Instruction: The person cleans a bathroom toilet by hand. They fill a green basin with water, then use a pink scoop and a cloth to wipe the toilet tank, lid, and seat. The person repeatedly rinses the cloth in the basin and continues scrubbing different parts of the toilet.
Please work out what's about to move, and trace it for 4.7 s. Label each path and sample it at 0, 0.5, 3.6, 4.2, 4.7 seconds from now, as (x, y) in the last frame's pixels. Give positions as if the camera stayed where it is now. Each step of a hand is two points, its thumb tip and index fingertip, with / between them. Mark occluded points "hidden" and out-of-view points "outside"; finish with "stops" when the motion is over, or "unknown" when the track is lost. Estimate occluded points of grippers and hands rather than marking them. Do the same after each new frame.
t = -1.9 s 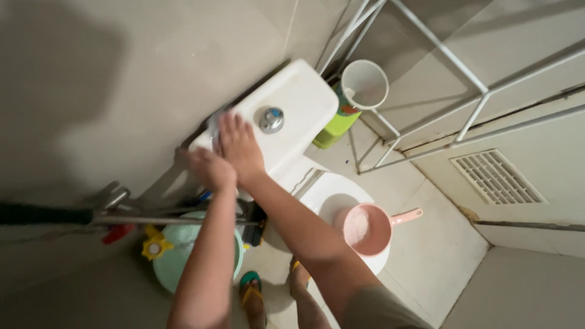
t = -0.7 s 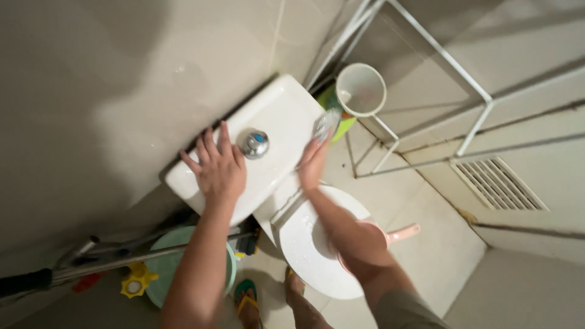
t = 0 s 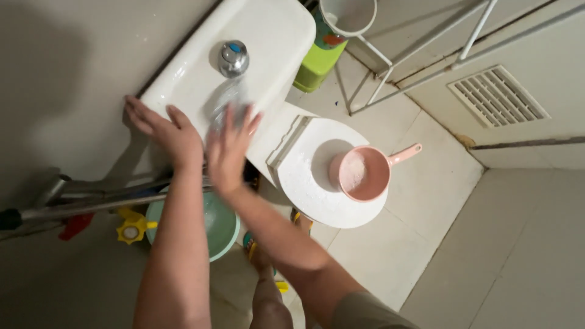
gray cleaning cloth: (229, 102) (275, 118) (263, 151) (275, 129) (280, 120)
left hand: (168, 106)/(125, 93) (192, 125)/(181, 103) unknown
right hand: (217, 130)/(234, 105) (268, 124)/(266, 114) (256, 153)/(270, 142) (263, 134)/(274, 126) (279, 133)/(286, 118)

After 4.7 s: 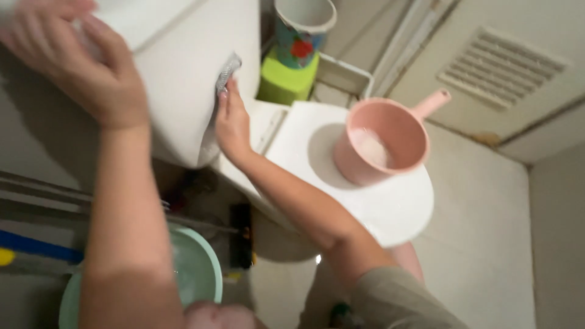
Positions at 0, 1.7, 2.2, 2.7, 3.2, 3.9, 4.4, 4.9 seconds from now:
gray cleaning cloth: (228, 73) outside (267, 122) (239, 153) (267, 118) (261, 178) (283, 166) (360, 157)
left hand: (88, 22)/(89, 13) (211, 7)/outside (163, 47)/(123, 9) (173, 65)/(181, 35) (185, 63)/(177, 27) (251, 204)/(248, 189) (259, 181)/(255, 168) (265, 172)/(261, 166)
right hand: (229, 90)/(236, 73) outside (283, 96)/(284, 90) (231, 177)/(236, 150) (234, 152)/(252, 125) (268, 213)/(259, 197) (289, 176)/(280, 156) (350, 150)/(362, 132)

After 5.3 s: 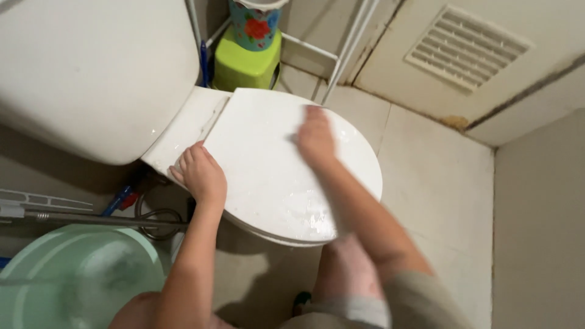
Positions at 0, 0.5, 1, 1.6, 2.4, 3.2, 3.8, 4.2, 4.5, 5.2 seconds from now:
gray cleaning cloth: (297, 137) (257, 175) (252, 167) (259, 133) (378, 164) (395, 166) (391, 149) (304, 122) (214, 133) (223, 108)
white toilet lid: (288, 164) (288, 164) (288, 164) (288, 164) (288, 164) (288, 164) (239, 95) (163, 82) (168, 75) (149, 71)
left hand: (206, 151)/(204, 145) (222, 149)/(209, 139) (232, 157)/(218, 135) (264, 175)/(244, 148) (368, 237)/(394, 226) (379, 232)/(394, 204) (226, 43)/(238, 31) (31, 47)/(42, 28) (58, 44)/outside (50, 41)/outside
right hand: (293, 136)/(306, 115) (256, 209)/(260, 179) (259, 166)/(269, 144) (263, 124)/(277, 107) (385, 151)/(388, 155) (388, 149)/(381, 147) (396, 144)/(392, 140) (307, 117)/(310, 105) (194, 154)/(211, 131) (197, 107)/(216, 94)

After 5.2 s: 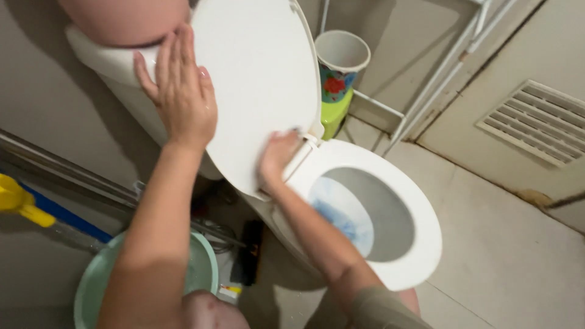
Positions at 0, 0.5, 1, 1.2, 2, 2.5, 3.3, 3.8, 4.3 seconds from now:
gray cleaning cloth: (293, 135) (278, 150) (335, 140) (281, 169) (304, 158) (295, 194) (301, 160) (254, 206) (276, 200)
left hand: (200, 70)/(185, 27) (208, 71)/(200, 38) (209, 80)/(199, 49) (211, 79)/(199, 45) (208, 86)/(197, 55) (209, 85)/(193, 56) (211, 86)/(199, 60) unknown
right hand: (274, 130)/(290, 123) (271, 160)/(281, 143) (305, 152)/(323, 142) (273, 185)/(284, 166) (297, 168)/(297, 161) (291, 178)/(288, 172) (295, 171)/(296, 160) (265, 202)/(262, 188) (290, 201)/(274, 178)

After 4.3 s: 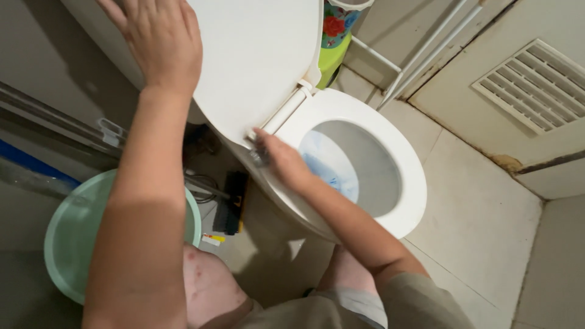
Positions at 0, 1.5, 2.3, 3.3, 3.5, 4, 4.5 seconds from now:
gray cleaning cloth: (259, 152) (335, 86) (350, 102) (319, 188) (312, 207) (409, 193) (478, 182)
left hand: (173, 3)/outside (286, 141)/(273, 114) (281, 143)/(273, 116) (279, 168)/(288, 153) (288, 171)/(297, 156) (351, 223)/(346, 218) (393, 271)/(377, 240)
right hand: (274, 154)/(259, 127) (330, 84)/(338, 80) (336, 114)/(337, 103) (360, 266)/(356, 241) (298, 253)/(293, 225) (390, 276)/(378, 258) (509, 186)/(507, 181)

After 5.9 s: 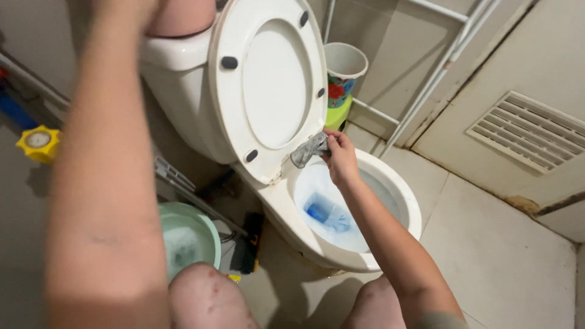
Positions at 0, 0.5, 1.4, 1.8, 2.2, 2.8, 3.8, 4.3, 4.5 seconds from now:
gray cleaning cloth: (310, 149) (372, 145) (333, 192) (333, 206) (295, 181) (299, 204) (204, 227) (235, 250) (255, 143)
pink plastic scoop: hidden hidden (372, 195) (358, 193) (326, 186) (320, 195) (221, 254) (251, 285) (261, 301)
right hand: (332, 136)/(326, 133) (399, 132)/(393, 129) (344, 218)/(329, 195) (336, 222)/(334, 210) (306, 191)/(299, 189) (313, 219)/(291, 199) (196, 239)/(201, 235) (248, 247)/(231, 234) (261, 154)/(257, 124)

